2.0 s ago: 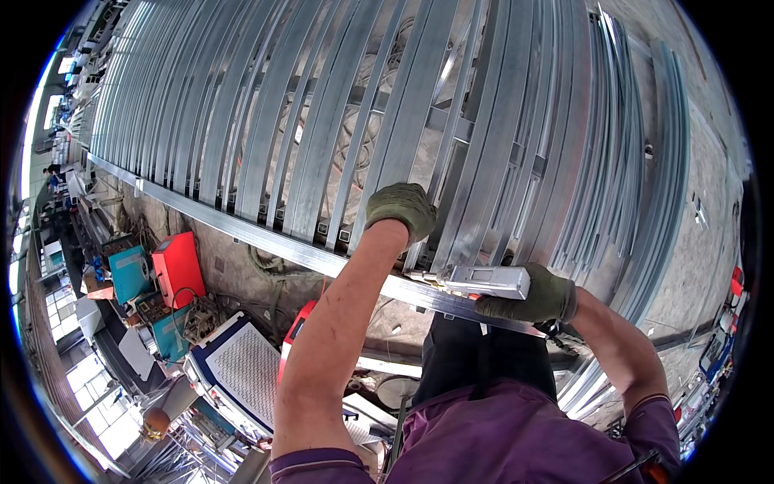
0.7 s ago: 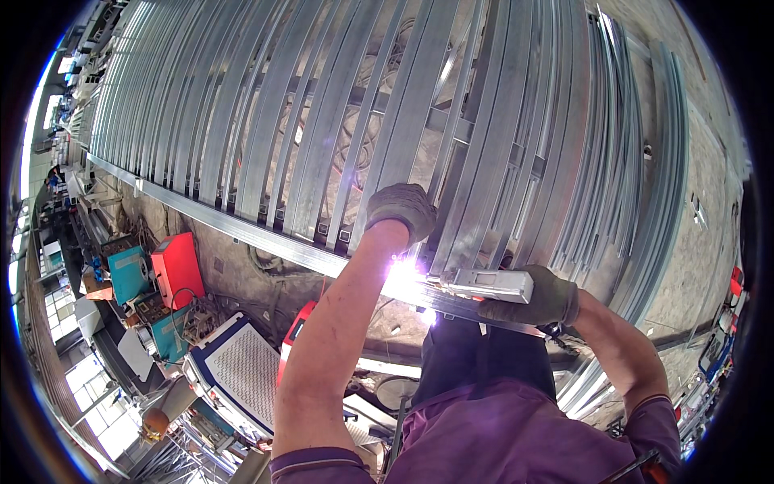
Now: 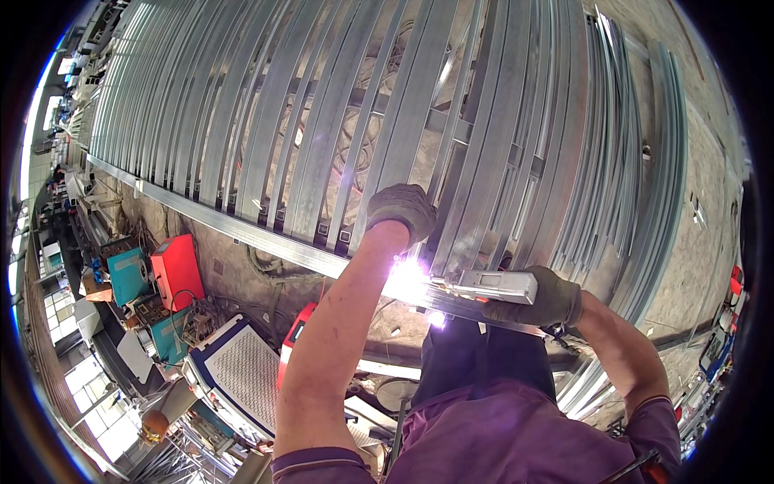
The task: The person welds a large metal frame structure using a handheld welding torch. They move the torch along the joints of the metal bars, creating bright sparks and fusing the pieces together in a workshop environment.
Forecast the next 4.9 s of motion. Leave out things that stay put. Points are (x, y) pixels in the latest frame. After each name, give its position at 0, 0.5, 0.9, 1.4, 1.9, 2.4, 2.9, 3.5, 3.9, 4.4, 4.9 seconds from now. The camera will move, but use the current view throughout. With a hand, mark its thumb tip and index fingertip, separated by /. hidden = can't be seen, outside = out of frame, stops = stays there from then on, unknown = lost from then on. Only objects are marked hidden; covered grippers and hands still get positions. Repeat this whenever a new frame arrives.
silver handheld welding torch: (495, 287) (496, 289) (503, 296) (530, 313) (520, 358) (485, 350) (474, 343) (481, 321) (492, 286) (489, 276) (500, 269)
left hand: (429, 208)/(415, 213) (429, 209)/(413, 211) (427, 208)/(414, 210) (422, 205)/(403, 204) (414, 204)/(393, 201) (430, 209)/(407, 208) (399, 189)/(370, 187) (396, 193)/(365, 189) (402, 196)/(371, 199) (398, 194)/(368, 187) (412, 182)/(388, 185)
right hand: (488, 314)/(482, 293) (490, 317)/(487, 296) (496, 326)/(496, 298) (525, 340)/(530, 318) (522, 380)/(529, 359) (494, 370)/(497, 349) (476, 373)/(484, 343) (480, 356)/(481, 317) (489, 320)/(492, 294) (488, 306)/(489, 288) (497, 300)/(495, 277)

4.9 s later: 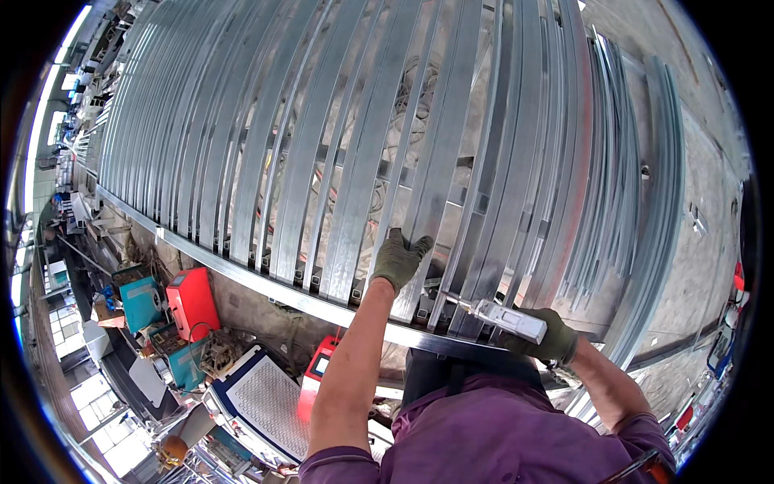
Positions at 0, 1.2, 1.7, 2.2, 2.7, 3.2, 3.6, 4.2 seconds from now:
silver handheld welding torch: (508, 319) (478, 320) (458, 318) (454, 321) (451, 325) (453, 326) stops
left hand: (430, 242)/(407, 242) (426, 263)/(411, 199) unknown
right hand: (505, 345)/(503, 326) (478, 351)/(476, 325) (456, 345)/(454, 328) (452, 349)/(450, 330) (449, 354)/(449, 331) (451, 354)/(453, 332) stops

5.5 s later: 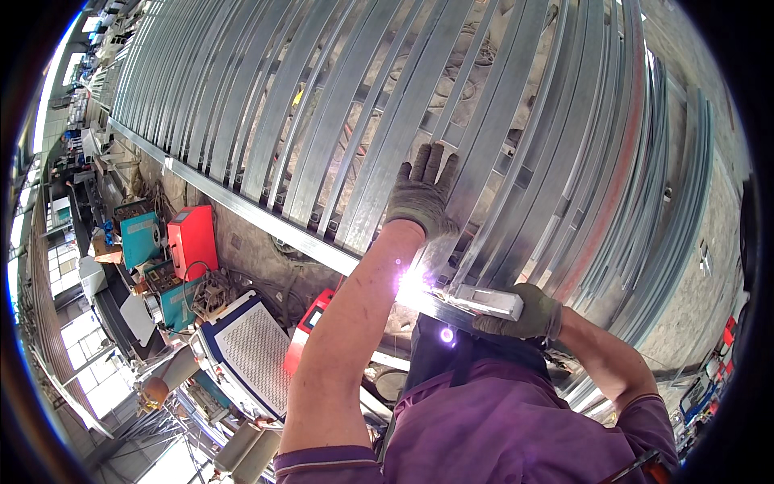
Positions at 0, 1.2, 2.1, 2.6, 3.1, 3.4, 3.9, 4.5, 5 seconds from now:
silver handheld welding torch: (485, 301) (491, 303) (495, 304) (498, 306) (501, 307) (502, 307) (505, 318) (500, 326) (489, 316)
right hand: (479, 330)/(480, 303) (487, 333)/(486, 303) (491, 335)/(490, 309) (494, 334)/(493, 309) (498, 335)/(496, 308) (499, 335)/(499, 314) (501, 345)/(505, 325) (491, 355)/(495, 332) (478, 346)/(486, 324)

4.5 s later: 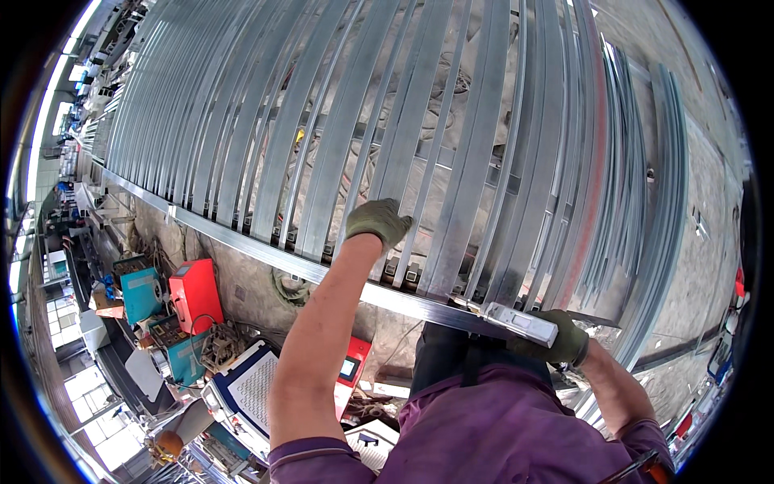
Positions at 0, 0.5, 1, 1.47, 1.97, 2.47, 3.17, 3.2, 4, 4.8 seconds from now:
silver handheld welding torch: (518, 323) (505, 316) (492, 305) (539, 270) (538, 264) (540, 263) (480, 303) (479, 303) (469, 301) (469, 302)
left hand: (411, 218)/(389, 210) (423, 226)/(408, 227) (425, 225)/(411, 231) (465, 268)/(400, 234) (471, 262)/(401, 232) (471, 261)/(402, 233) (420, 231)/(382, 171) stops
right hand: (514, 352)/(513, 330) (501, 344)/(504, 324) (488, 335)/(494, 314) (529, 300)/(529, 283) (528, 292)/(527, 275) (532, 289)/(528, 273) (479, 328)/(478, 310) (476, 329)/(476, 311) (468, 327)/(463, 306) (468, 327)/(463, 306)

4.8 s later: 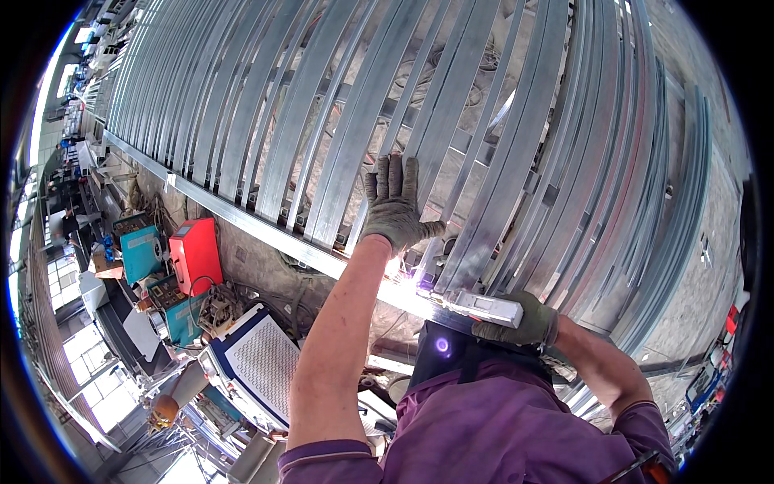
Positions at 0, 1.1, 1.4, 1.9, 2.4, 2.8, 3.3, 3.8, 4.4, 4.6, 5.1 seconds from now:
silver handheld welding torch: (484, 309) (489, 310) (492, 311) (504, 314) (524, 322) (512, 327) (483, 339) (479, 355) (483, 347) (485, 346) (462, 274)
right hand: (479, 336)/(476, 310) (484, 337)/(486, 317) (485, 339)/(488, 318) (499, 343)/(500, 317) (519, 350)/(515, 321) (506, 353)/(506, 331) (471, 361)/(485, 339) (460, 374)/(471, 356) (466, 365)/(476, 345) (471, 368)/(479, 342) (452, 310)/(452, 285)

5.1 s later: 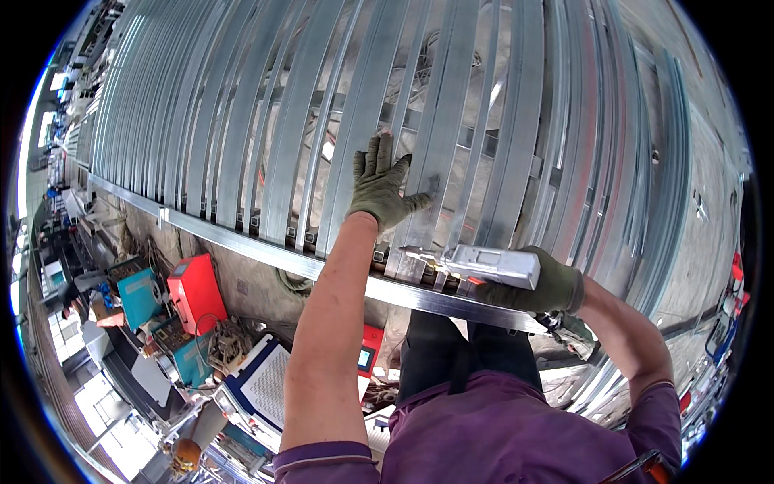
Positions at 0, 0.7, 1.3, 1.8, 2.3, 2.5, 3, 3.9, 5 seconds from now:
silver handheld welding torch: (487, 265) (462, 271) (459, 277) (461, 278) (465, 279) (466, 280) (469, 280) (475, 281) (481, 282)
right hand: (484, 302)/(478, 278) (458, 301)/(448, 280) (456, 306)/(450, 285) (458, 307)/(450, 288) (461, 309)/(455, 288) (463, 310)/(458, 290) (467, 311)/(462, 289) (472, 312)/(468, 292) (478, 313)/(475, 294)

